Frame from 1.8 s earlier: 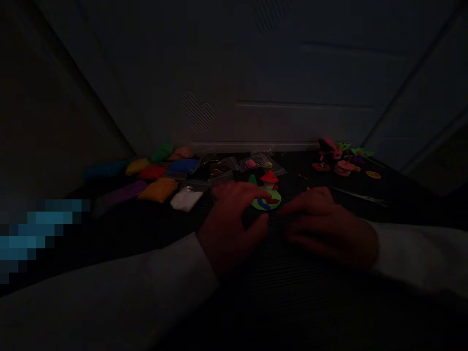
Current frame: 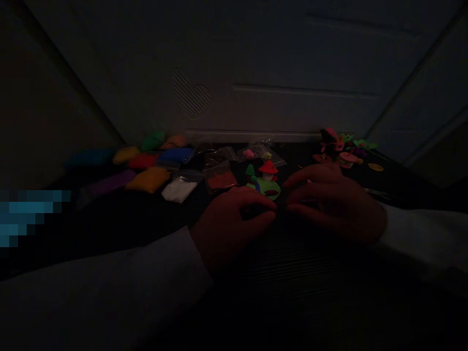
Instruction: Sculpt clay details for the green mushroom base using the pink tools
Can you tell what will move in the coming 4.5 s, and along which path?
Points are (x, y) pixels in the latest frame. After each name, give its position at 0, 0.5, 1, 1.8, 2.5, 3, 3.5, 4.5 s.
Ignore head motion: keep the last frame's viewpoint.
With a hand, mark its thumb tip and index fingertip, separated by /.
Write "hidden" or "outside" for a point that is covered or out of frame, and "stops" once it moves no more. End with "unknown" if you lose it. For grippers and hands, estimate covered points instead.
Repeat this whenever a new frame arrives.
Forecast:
thin pink sculpting tool: hidden (296, 201) (296, 201) (296, 201) (296, 201) (296, 201) (296, 201) (337, 176)
left hand: (274, 215)/(277, 209) (272, 218)/(277, 218) (274, 216)/(269, 182) (284, 247)/(287, 220) (274, 232)/(284, 216) (273, 233)/(284, 218) (277, 232)/(283, 223) (274, 227)/(282, 223)
right hand: (294, 207)/(289, 203) (276, 177)/(276, 175) (283, 194)/(283, 197) (305, 233)/(290, 221) (299, 233)/(286, 225) (299, 232)/(287, 228) (335, 196)/(318, 186) (338, 182)/(331, 179)

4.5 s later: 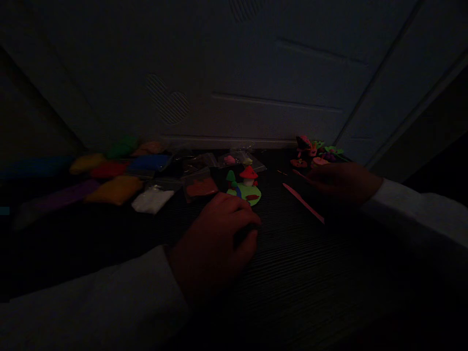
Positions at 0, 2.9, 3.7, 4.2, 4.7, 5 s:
pink plastic clay knife: (303, 203) (275, 239) (290, 222) (286, 212) (279, 204) (279, 203)
left hand: (254, 232)/(262, 228) (251, 232)/(254, 230) (244, 220)/(253, 213) (257, 232)/(264, 229) (263, 227)/(265, 233) (258, 223)/(263, 227)
right hand: (312, 186)/(307, 183) (279, 255)/(284, 243) (305, 233)/(294, 219) (292, 210)/(290, 213) (285, 205)/(281, 206) (286, 204)/(281, 206)

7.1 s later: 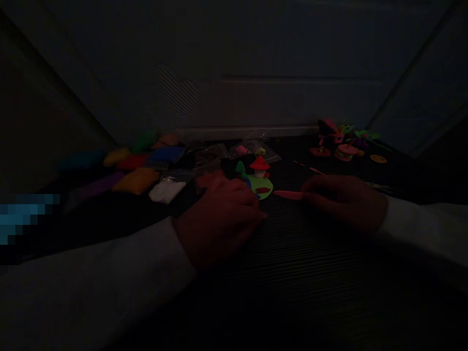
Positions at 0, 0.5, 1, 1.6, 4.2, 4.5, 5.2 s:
thin pink sculpting tool: (319, 173) (319, 173) (319, 173) (319, 173) (317, 189) (316, 189) (313, 188)
left hand: (262, 219)/(264, 225) (264, 216)/(263, 220) (258, 212)/(266, 209) (243, 219)/(251, 213) unknown
right hand: (308, 197)/(301, 197) (321, 182)/(311, 177) (381, 173)/(372, 170) (348, 176)/(340, 170) (286, 213)/(287, 219) (293, 235)/(290, 243) (285, 213)/(283, 223)

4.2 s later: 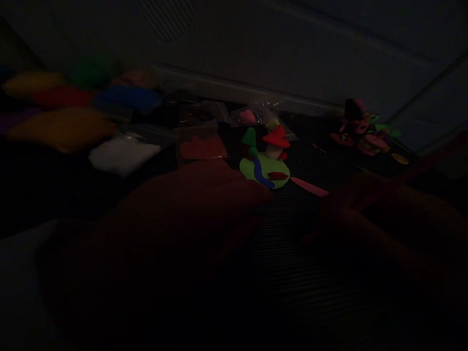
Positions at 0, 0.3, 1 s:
right hand: (334, 219)/(331, 229) (345, 259)/(332, 267) (336, 220)/(325, 235)

